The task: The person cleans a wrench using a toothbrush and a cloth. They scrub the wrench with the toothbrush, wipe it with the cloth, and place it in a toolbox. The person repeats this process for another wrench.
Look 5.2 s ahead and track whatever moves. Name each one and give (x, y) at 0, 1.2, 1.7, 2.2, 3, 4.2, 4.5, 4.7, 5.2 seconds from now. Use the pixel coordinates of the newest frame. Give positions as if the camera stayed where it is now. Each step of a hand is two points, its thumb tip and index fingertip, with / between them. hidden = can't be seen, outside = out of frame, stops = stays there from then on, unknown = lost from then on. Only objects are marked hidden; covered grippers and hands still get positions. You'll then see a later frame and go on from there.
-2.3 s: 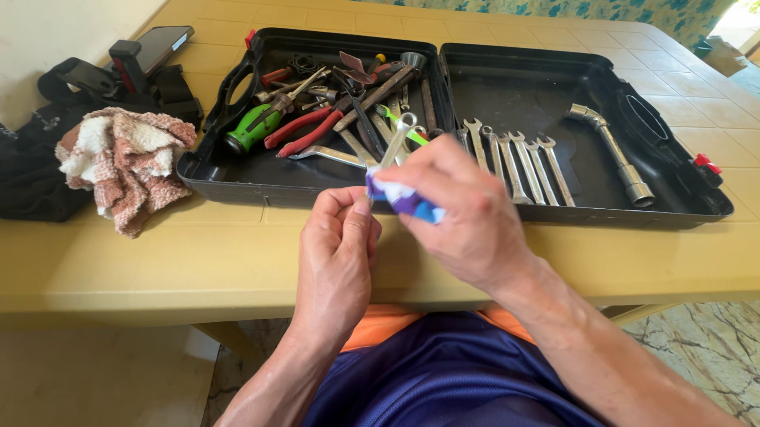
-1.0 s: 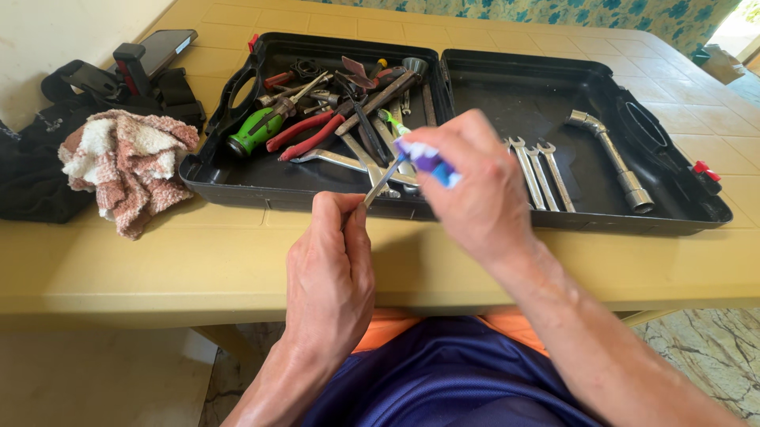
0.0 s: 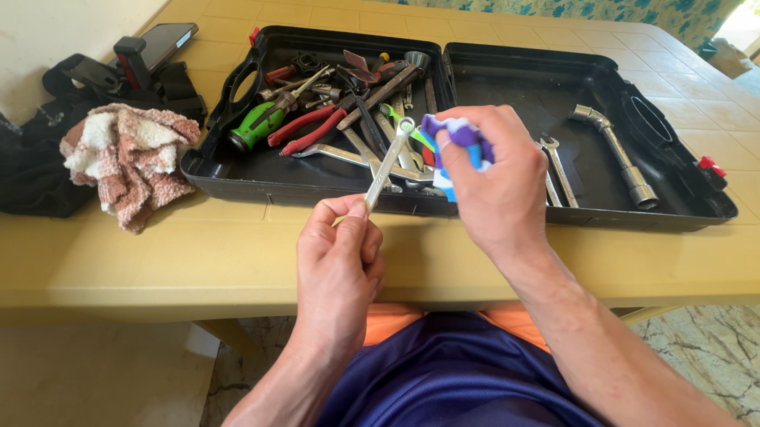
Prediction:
silver combination wrench: (382, 172) (392, 143) (390, 155) (415, 158) (388, 197) (388, 184) (387, 196) (385, 187) (390, 193)
purple, blue and white cloth: (457, 148) (406, 188) (415, 178) (432, 193) (438, 155) (424, 194) (414, 185) (448, 143) (455, 145)
left hand: (358, 205)/(367, 211) (359, 200)/(375, 218) (367, 209)/(381, 224) (396, 217)/(407, 243) (366, 216)/(374, 235) (373, 194)/(382, 243) (378, 204)/(410, 237) stops
right hand: (440, 137)/(440, 120) (393, 191)/(385, 165) (404, 185)/(391, 159) (412, 168)/(403, 172) (418, 151)/(425, 131) (400, 171)/(400, 173) (395, 191)/(394, 172) (427, 132)/(432, 116) (436, 130)/(438, 114)

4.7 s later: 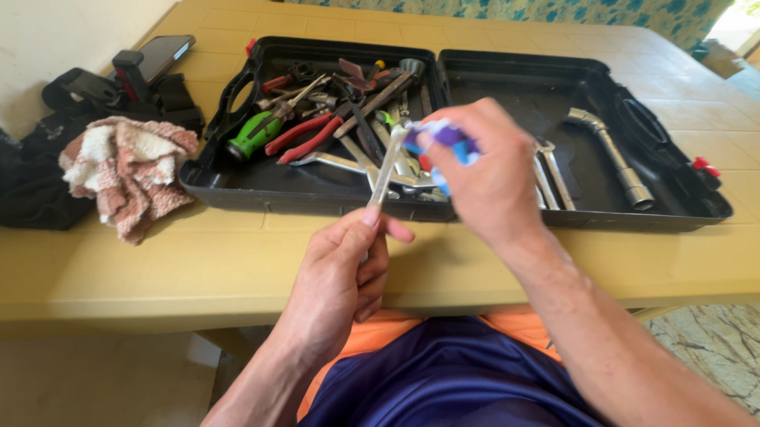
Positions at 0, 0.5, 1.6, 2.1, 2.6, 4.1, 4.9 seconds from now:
silver combination wrench: (380, 190) (385, 196) (383, 194) (393, 192) (388, 197) (379, 219) (360, 185)
purple, blue and white cloth: (442, 146) (449, 147) (456, 144) (466, 140) (443, 161) (413, 199) (458, 181)
left hand: (367, 209)/(404, 239) (370, 206)/(410, 239) (362, 199)/(367, 254) (382, 205)/(385, 266) (381, 207)/(378, 267) (369, 208)/(384, 246) (356, 185)/(402, 208)
right hand: (421, 135)/(425, 119) (429, 133)/(431, 117) (436, 129)/(437, 112) (445, 128)/(444, 110) (424, 160)/(423, 139) (393, 202)/(389, 181) (443, 163)/(437, 157)

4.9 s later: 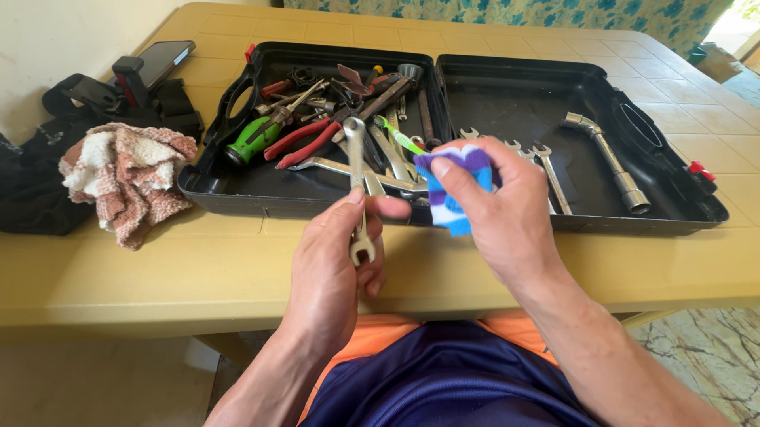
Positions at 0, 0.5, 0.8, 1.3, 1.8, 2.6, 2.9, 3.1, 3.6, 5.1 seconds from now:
silver combination wrench: (357, 190) (335, 187) (369, 180) (392, 201) (383, 203) (393, 209) (389, 213) (389, 200) (380, 197) (377, 197)
purple, blue and white cloth: (455, 185) (430, 200) (461, 167) (462, 171) (454, 168) (469, 164) (420, 205) (456, 173) (431, 196) (427, 195)
left hand: (353, 191)/(399, 212) (362, 185)/(380, 181) (326, 179)/(348, 182) (380, 213)/(403, 224) (368, 216)/(394, 227) (376, 223)/(404, 236) (376, 218)/(400, 228) (372, 218)/(400, 220) (367, 210)/(393, 216) (370, 214)/(376, 215)
right hand: (439, 167)/(434, 161) (406, 190)/(408, 178) (437, 161)/(434, 140) (445, 162)/(449, 148) (438, 162)/(439, 147) (445, 144)/(450, 137) (397, 204)/(401, 183) (436, 161)/(437, 150) (409, 194)/(418, 176) (405, 193)/(405, 172)

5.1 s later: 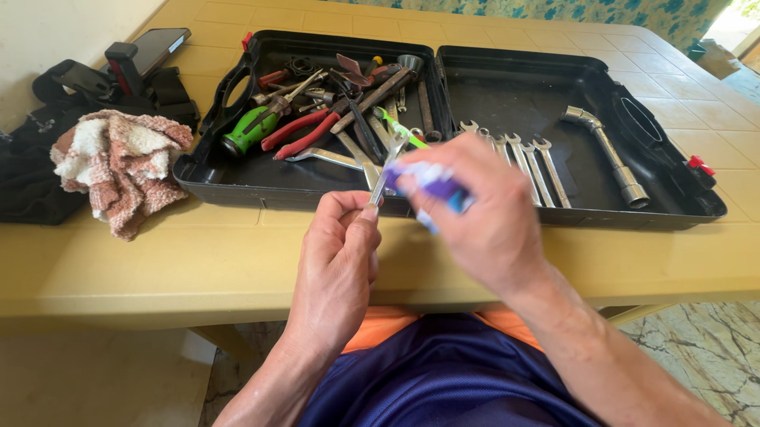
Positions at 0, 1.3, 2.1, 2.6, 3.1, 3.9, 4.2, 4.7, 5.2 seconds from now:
silver combination wrench: (378, 191) (379, 197) (377, 202) (371, 197) (375, 198) (380, 205) (381, 196) (366, 185) (352, 168)
purple, blue and white cloth: (429, 190) (457, 150) (425, 183) (426, 178) (430, 168) (434, 167) (440, 169) (417, 196) (455, 177)
left hand: (370, 208)/(376, 210) (371, 219)/(376, 214) (369, 219)/(373, 216) (365, 220)/(366, 216) (369, 221)/(370, 219) (376, 219)/(370, 219) (376, 217)/(375, 219) (353, 199)/(362, 201) (348, 185)/(361, 167)
right hand: (406, 187)/(407, 166) (433, 138)/(438, 123) (402, 181)/(401, 164) (400, 174)/(404, 156) (405, 164)/(411, 148) (409, 164)/(410, 147) (416, 158)/(417, 150) (395, 187)/(396, 174) (431, 161)/(434, 152)

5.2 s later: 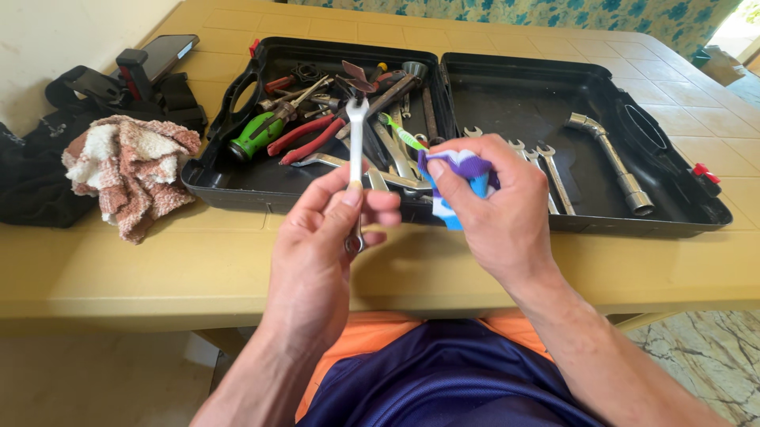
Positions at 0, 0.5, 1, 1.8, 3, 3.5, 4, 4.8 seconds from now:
silver combination wrench: (355, 172) (328, 193) (326, 195) (332, 194) (341, 194) (337, 179) (345, 168) (376, 187)
purple, blue and white cloth: (457, 180) (446, 195) (433, 187) (448, 188) (434, 211) (428, 225) (435, 211) (420, 182)
left hand: (352, 188)/(365, 170) (335, 188)/(335, 197) (329, 186)/(331, 191) (343, 190)/(349, 193) (349, 187)/(358, 202) (344, 179)/(358, 194) (337, 180)/(362, 167) (362, 194)/(388, 188)
right hand: (434, 165)/(436, 156) (421, 181)/(422, 166) (411, 184)/(414, 165) (420, 180)/(426, 164) (414, 203)/(421, 192) (406, 213)/(402, 200) (415, 195)/(411, 186) (396, 176)/(403, 160)

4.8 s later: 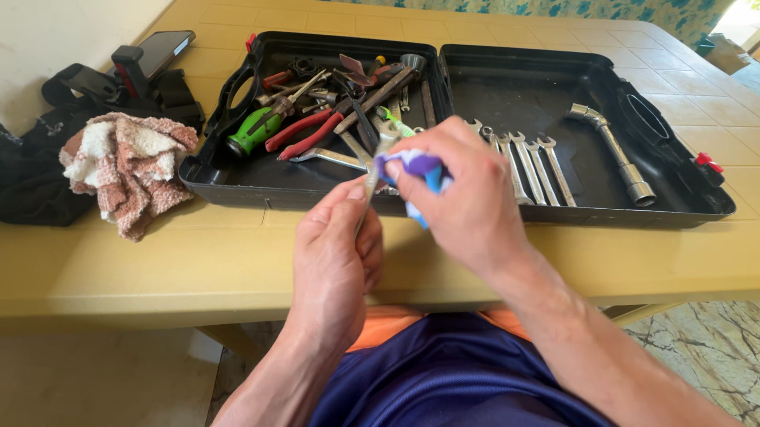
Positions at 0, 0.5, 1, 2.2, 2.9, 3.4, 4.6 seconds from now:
silver combination wrench: (370, 183) (339, 157) (412, 146) (617, 147) (595, 164) (596, 161) hidden
purple, blue and white cloth: (416, 177) (374, 167) (413, 169) stops
left hand: (357, 191)/(383, 184) (337, 179)/(347, 149) (412, 172)/(412, 136) (639, 211)/(609, 181) (636, 234)/(612, 195) (636, 232)/(622, 185) (526, 190)/(533, 156)
right hand: (391, 171)/(397, 155) (356, 183)/(374, 127) (451, 146)/(438, 150) (624, 161)/(617, 144) (604, 175)/(597, 163) (605, 187)/(596, 159) (568, 153)/(560, 140)

